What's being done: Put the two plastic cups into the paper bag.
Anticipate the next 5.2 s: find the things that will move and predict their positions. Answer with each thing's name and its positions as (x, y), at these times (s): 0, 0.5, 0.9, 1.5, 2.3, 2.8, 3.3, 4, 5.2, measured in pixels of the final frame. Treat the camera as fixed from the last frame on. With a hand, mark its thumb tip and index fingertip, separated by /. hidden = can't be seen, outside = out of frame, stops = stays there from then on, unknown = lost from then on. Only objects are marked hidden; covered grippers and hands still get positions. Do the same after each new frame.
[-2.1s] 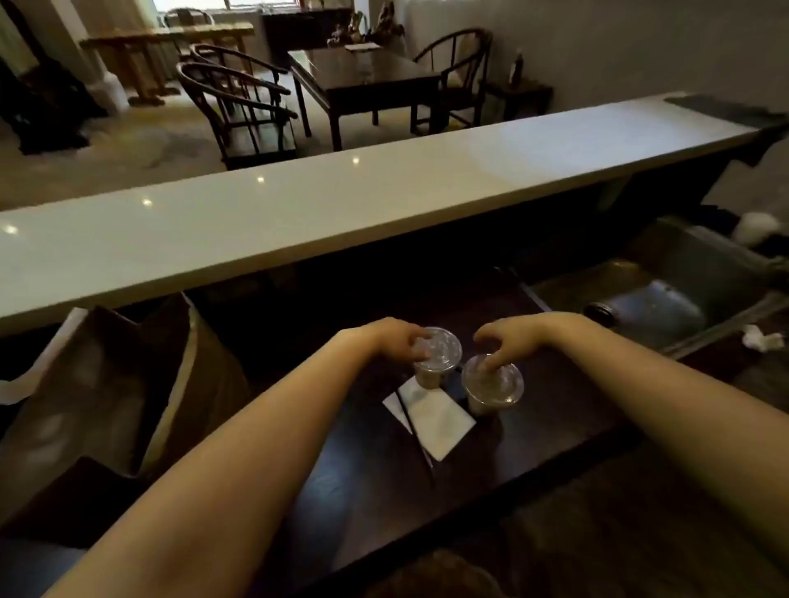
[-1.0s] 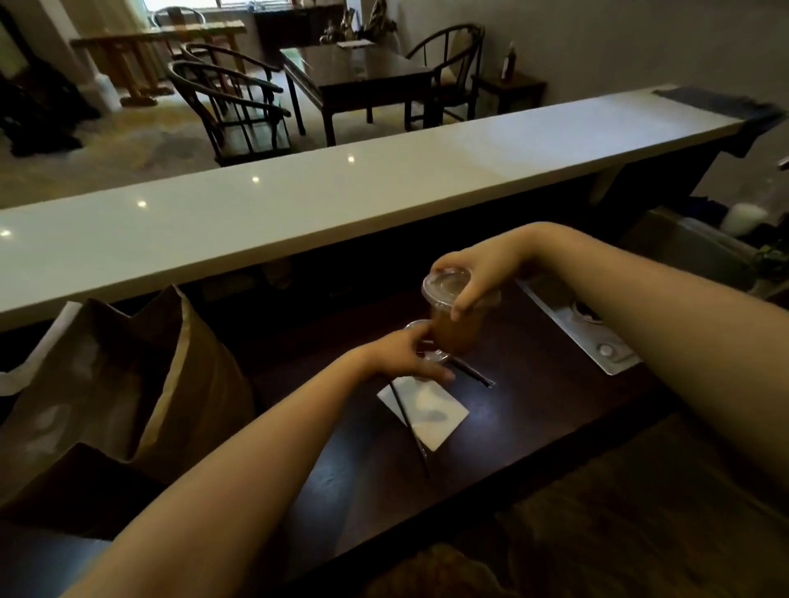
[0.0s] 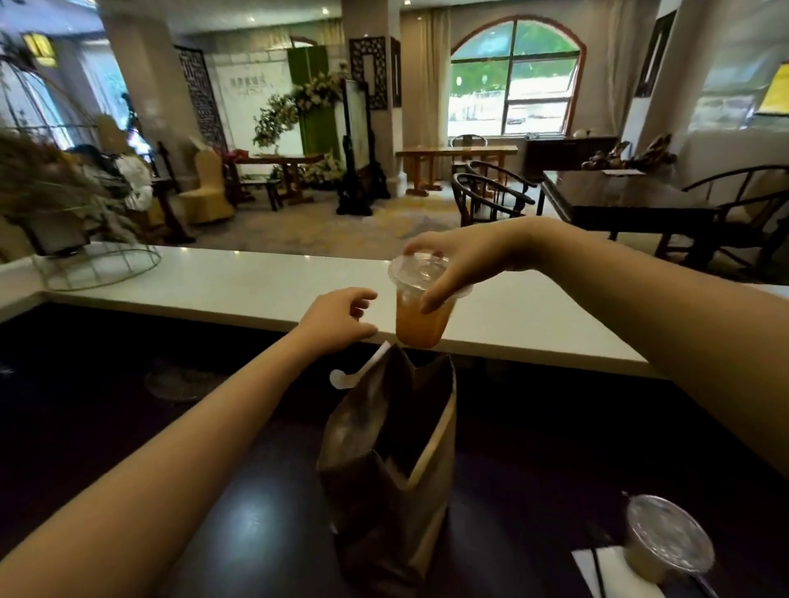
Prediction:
lidded plastic cup of orange drink: (424, 302) (389, 335) (395, 344) (389, 399) (425, 460) (384, 472) (375, 479) (371, 478) (394, 484)
brown paper bag: (392, 462) (392, 462) (377, 465) (379, 470) (387, 471) (386, 465) (391, 460) (392, 456) (377, 474)
left hand: (378, 330)/(375, 291) (378, 364)/(372, 343) (380, 382)/(380, 385) (355, 387)/(356, 386) (330, 396)/(329, 398) (323, 414)/(330, 404) (320, 418)/(329, 402) (317, 412)/(325, 402) (407, 503)/(418, 473)
right hand: (420, 300)/(400, 253) (388, 342)/(375, 295) (399, 362)/(387, 301) (390, 424)/(380, 352) (432, 493)/(413, 412) (384, 506)/(383, 430) (372, 516)/(381, 440) (382, 514)/(386, 440) (586, 498)/(570, 470)

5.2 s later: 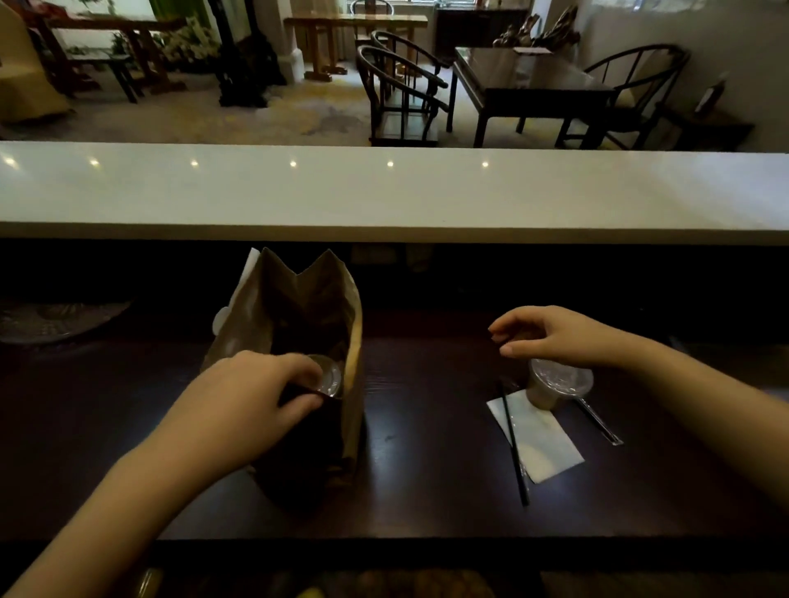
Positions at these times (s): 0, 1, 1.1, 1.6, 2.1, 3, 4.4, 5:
lidded plastic cup of pale drink: (556, 383) (551, 374) (552, 372) (473, 255) (260, 269) (274, 397) (298, 416) (297, 409)
brown paper bag: (293, 370) (293, 372) (293, 372) (293, 372) (293, 372) (299, 367) (335, 373) (312, 375)
left hand: (329, 390)/(339, 360) (509, 463)/(509, 413) (517, 436)/(501, 381) (488, 298)/(461, 258) (269, 357)/(259, 295) (261, 431)/(272, 431) (243, 449)/(268, 452) (285, 386)/(306, 370)
right hand: (501, 354)/(486, 333) (545, 395)/(554, 341) (545, 388)/(551, 333) (460, 273)/(448, 197) (244, 287)/(224, 202) (281, 424)/(246, 362) (303, 425)/(279, 370) (323, 354)/(288, 318)

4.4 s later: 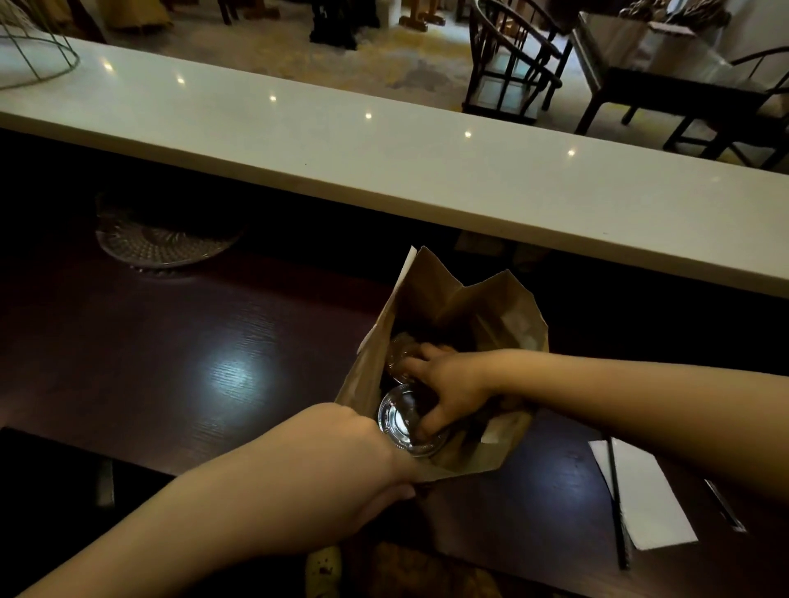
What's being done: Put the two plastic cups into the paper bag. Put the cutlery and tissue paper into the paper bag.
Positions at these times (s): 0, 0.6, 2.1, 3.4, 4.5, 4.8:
brown paper bag: (444, 376) (410, 367) (331, 343) (331, 343) (413, 376) (434, 377)
white tissue paper: (644, 496) (644, 496) (657, 468) (621, 408) (357, 313) (350, 317)
wrapped black straw: (616, 499) (616, 499) (606, 479) (634, 304) hidden hidden
wrapped black straw: (718, 496) (718, 496) (706, 452) (668, 312) hidden hidden
left hand: (423, 490)/(432, 488) (483, 429)/(485, 403) (614, 463)/(595, 450) (633, 346)/(631, 335) (372, 332)/(376, 288) (367, 326)/(378, 293)
right hand: (418, 433)/(391, 360) (528, 399)/(465, 332) (694, 484)/(686, 473) (664, 287)/(641, 312) (413, 359)/(388, 346) (406, 395)/(389, 385)

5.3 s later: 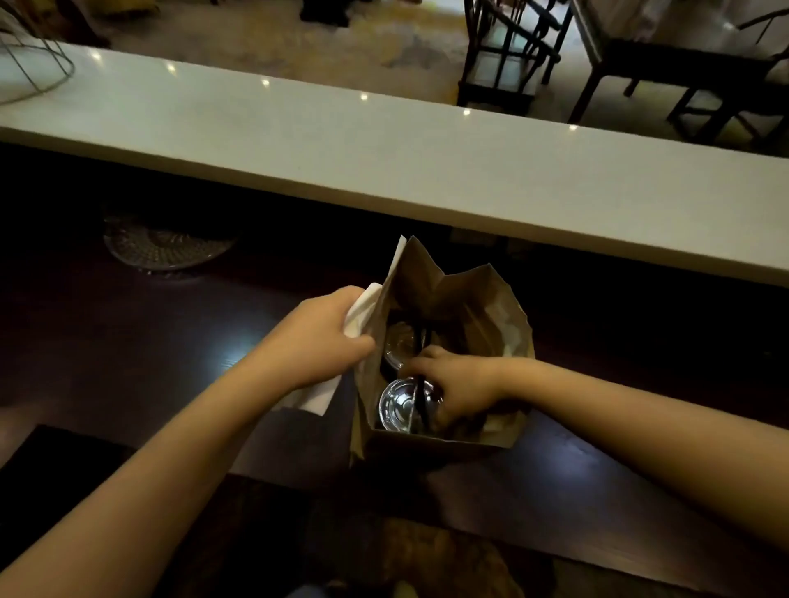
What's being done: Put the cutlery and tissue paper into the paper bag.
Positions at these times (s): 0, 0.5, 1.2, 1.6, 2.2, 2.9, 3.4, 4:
brown paper bag: (441, 364) (427, 361) (427, 361) (418, 362) (434, 372) (424, 364) (407, 376) (412, 365)
white tissue paper: (351, 327) (398, 285) (430, 353) (402, 393) (405, 387) (412, 390) (412, 390) hidden
wrapped black straw: (415, 388) (374, 409) (374, 409) (374, 409) (374, 409) (374, 409) (374, 409) hidden
wrapped black straw: (422, 388) (378, 412) (378, 412) (378, 412) (378, 412) (378, 412) (378, 412) hidden
left hand: (371, 335)/(380, 303) (422, 244)/(432, 228) (381, 327)/(355, 248) (350, 325)/(368, 296) (366, 326)/(383, 298) (376, 331)/(382, 300) (378, 447)/(363, 414) (426, 450)/(417, 415)
right hand: (433, 426)/(398, 362) (422, 379)/(403, 317) (430, 336)/(441, 336) (403, 377)/(409, 364) (413, 413)/(418, 343) (495, 355)/(468, 280) (448, 468)/(440, 422) (408, 461)/(414, 403)

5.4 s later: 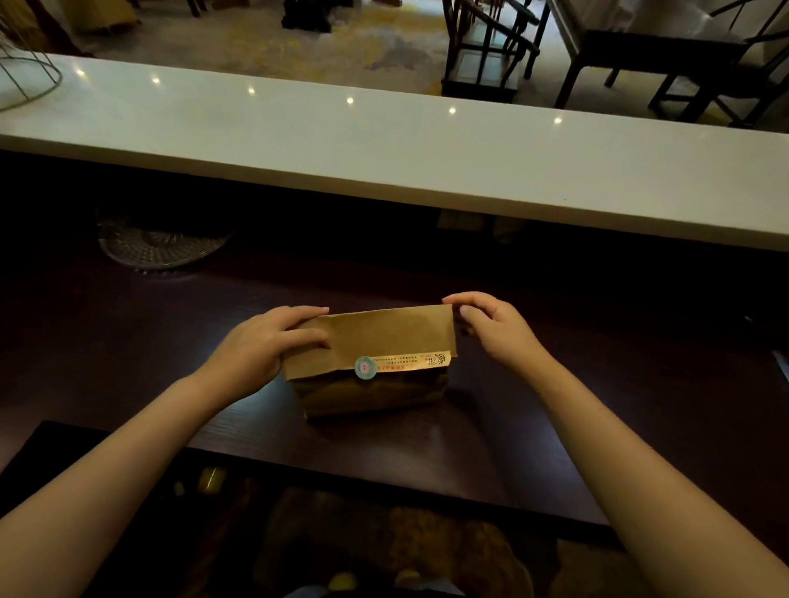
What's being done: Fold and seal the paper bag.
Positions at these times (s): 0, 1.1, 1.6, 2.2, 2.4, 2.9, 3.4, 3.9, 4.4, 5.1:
left hand: (286, 350)/(330, 340) (374, 353)/(373, 305) (355, 359)/(274, 312) (396, 346)/(371, 317) (370, 353)/(363, 319) (361, 349)/(357, 326) (362, 341)/(361, 330) (364, 344)/(362, 334) (369, 361)/(370, 311) (370, 350)/(370, 313)
right hand: (458, 308)/(443, 297) (403, 347)/(421, 333) (400, 350)/(438, 329) (399, 347)/(431, 338) (411, 347)/(426, 339) (417, 347)/(428, 338) (359, 399)/(350, 366) (431, 373)/(420, 347) (427, 353)/(446, 340) (413, 349)/(418, 336)

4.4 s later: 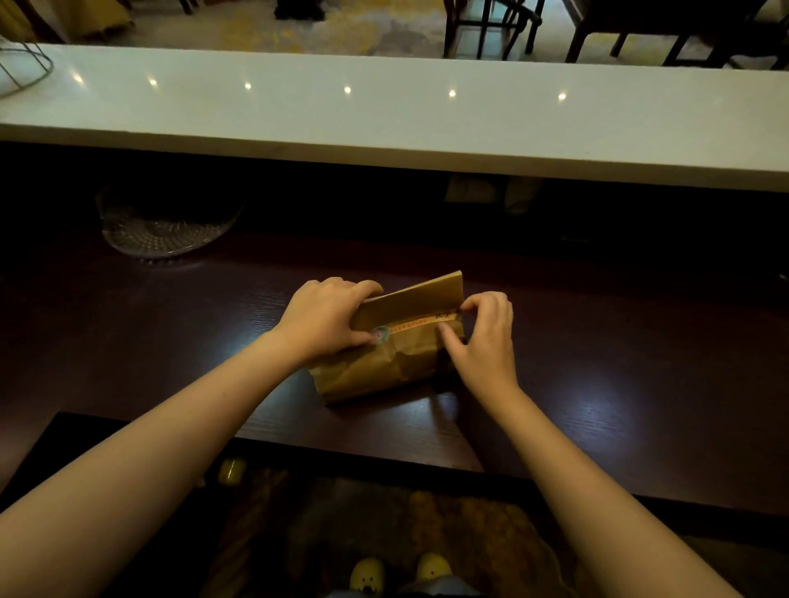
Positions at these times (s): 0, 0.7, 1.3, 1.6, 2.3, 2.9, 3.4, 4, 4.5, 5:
brown paper bag: (387, 340) (386, 339) (384, 334) (386, 335) (388, 336) (385, 337) (388, 335) (385, 334) (384, 330) (384, 325)
left hand: (384, 333)/(383, 282) (384, 323)/(382, 284) (384, 329)/(295, 336) (381, 328)/(297, 341) (376, 321)/(379, 304) (357, 323)/(358, 325) (366, 323)/(357, 313) (374, 309)/(363, 301) (406, 306)/(400, 280) (395, 298)/(388, 287)
right hand: (444, 323)/(463, 308) (429, 319)/(434, 307) (414, 322)/(425, 304) (409, 318)/(427, 308) (432, 317)/(439, 260) (445, 302)/(436, 297) (432, 310)/(452, 286) (427, 311)/(429, 304) (418, 313)/(430, 304) (420, 305)/(428, 295)

